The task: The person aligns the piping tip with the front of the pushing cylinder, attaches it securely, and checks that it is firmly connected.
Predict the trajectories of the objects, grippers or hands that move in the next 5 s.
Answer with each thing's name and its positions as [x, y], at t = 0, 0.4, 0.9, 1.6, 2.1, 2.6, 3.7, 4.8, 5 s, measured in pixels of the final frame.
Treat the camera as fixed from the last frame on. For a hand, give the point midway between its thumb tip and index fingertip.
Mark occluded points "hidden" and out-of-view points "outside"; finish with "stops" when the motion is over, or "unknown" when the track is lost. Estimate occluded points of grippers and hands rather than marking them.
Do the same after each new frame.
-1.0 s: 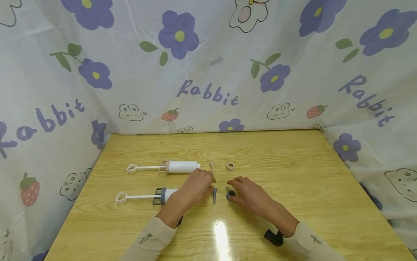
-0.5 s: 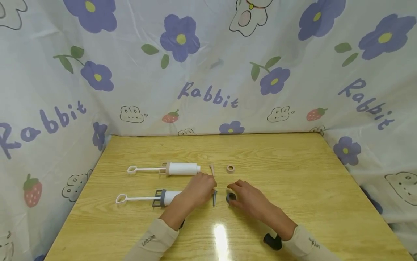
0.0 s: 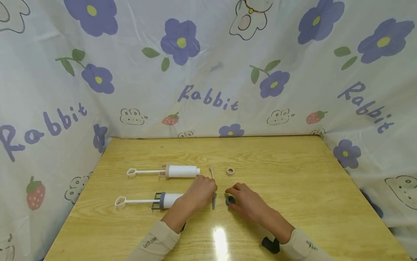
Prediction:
long grey piping tip: [214, 202] [214, 201] [214, 202] [213, 195] [210, 191] [207, 189] [199, 180] [196, 178] [196, 178]
grey coupler ring: [230, 201] [230, 201] [230, 199] [232, 194] [231, 190] [231, 189] [228, 184] [229, 182] [229, 181]
left hand: [208, 194] [208, 195] [208, 195] [207, 186] [203, 183] [200, 182] [191, 176] [186, 174] [186, 173]
right hand: [222, 199] [221, 200] [222, 200] [224, 193] [224, 190] [222, 189] [219, 184] [220, 181] [220, 181]

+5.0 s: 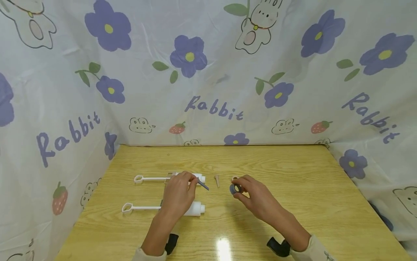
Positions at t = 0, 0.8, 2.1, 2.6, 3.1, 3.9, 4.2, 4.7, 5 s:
long grey piping tip: [203, 185] [203, 183] [208, 181] [211, 182] [211, 182] [213, 183] stops
grey coupler ring: [235, 188] [233, 188] [230, 185] [228, 185] [225, 184] [223, 185] stops
left hand: [192, 180] [192, 179] [197, 179] [198, 180] [199, 180] [201, 181] [202, 181] [205, 182] [206, 182]
right hand: [227, 188] [225, 188] [221, 187] [219, 185] [217, 185] [214, 186] stops

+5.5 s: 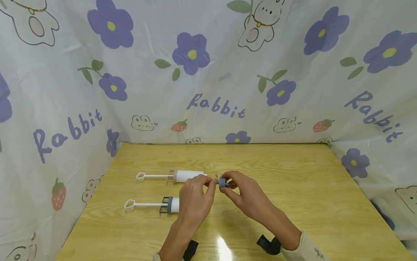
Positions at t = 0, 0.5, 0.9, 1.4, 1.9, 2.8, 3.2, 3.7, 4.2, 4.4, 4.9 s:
long grey piping tip: [217, 182] [228, 184] [229, 185] [231, 186] [231, 186] [234, 186] stops
left hand: [210, 182] [211, 182] [212, 183] [213, 183] [214, 186] [218, 184] [214, 184] [210, 186] [205, 187] [203, 187] [194, 187]

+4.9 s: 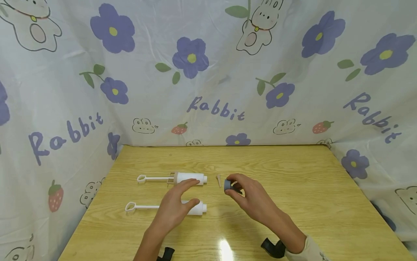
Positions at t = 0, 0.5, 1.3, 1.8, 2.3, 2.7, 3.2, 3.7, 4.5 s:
left hand: [194, 189] [183, 190] [175, 194] [170, 197] [167, 201] [168, 202] [168, 204] [170, 207] [166, 201]

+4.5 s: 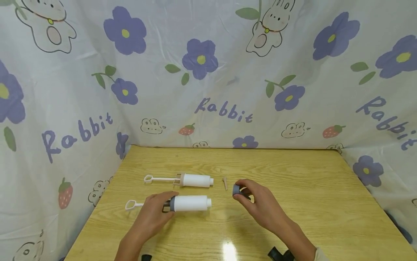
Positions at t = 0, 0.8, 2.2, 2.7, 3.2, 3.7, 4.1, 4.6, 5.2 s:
white piping cylinder with grey collar and plunger: [189, 203] [188, 199] [192, 192] [196, 191] [200, 190] [201, 189] stops
left hand: [172, 202] [171, 198] [175, 192] [178, 191] [181, 190] [183, 189] stops

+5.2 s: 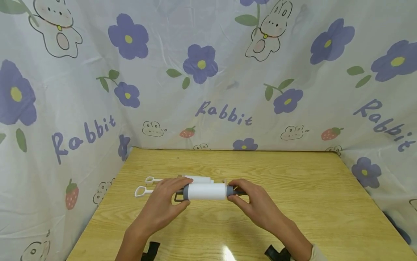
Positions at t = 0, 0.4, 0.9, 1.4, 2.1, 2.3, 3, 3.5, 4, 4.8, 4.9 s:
long grey piping tip: [239, 193] [240, 192] [242, 192] [242, 192] [244, 193] [243, 195] [245, 195] [245, 193] [244, 193] [248, 202] [246, 200]
grey coupler ring: [230, 191] [231, 191] [232, 191] [233, 192] [234, 193] [234, 193] [235, 193] [235, 193] [234, 193] [236, 202] [234, 200]
white piping cylinder with grey collar and plunger: [205, 191] [207, 191] [207, 191] [207, 191] [209, 193] [208, 194] [210, 194] [210, 193] [209, 192] [211, 201] [209, 200]
left hand: [187, 191] [188, 191] [189, 190] [190, 190] [190, 192] [190, 192] [191, 192] [191, 191] [191, 191] [194, 200] [193, 200]
right hand: [220, 191] [222, 191] [223, 191] [224, 192] [225, 192] [224, 193] [224, 192] [226, 192] [225, 193] [227, 202] [229, 198]

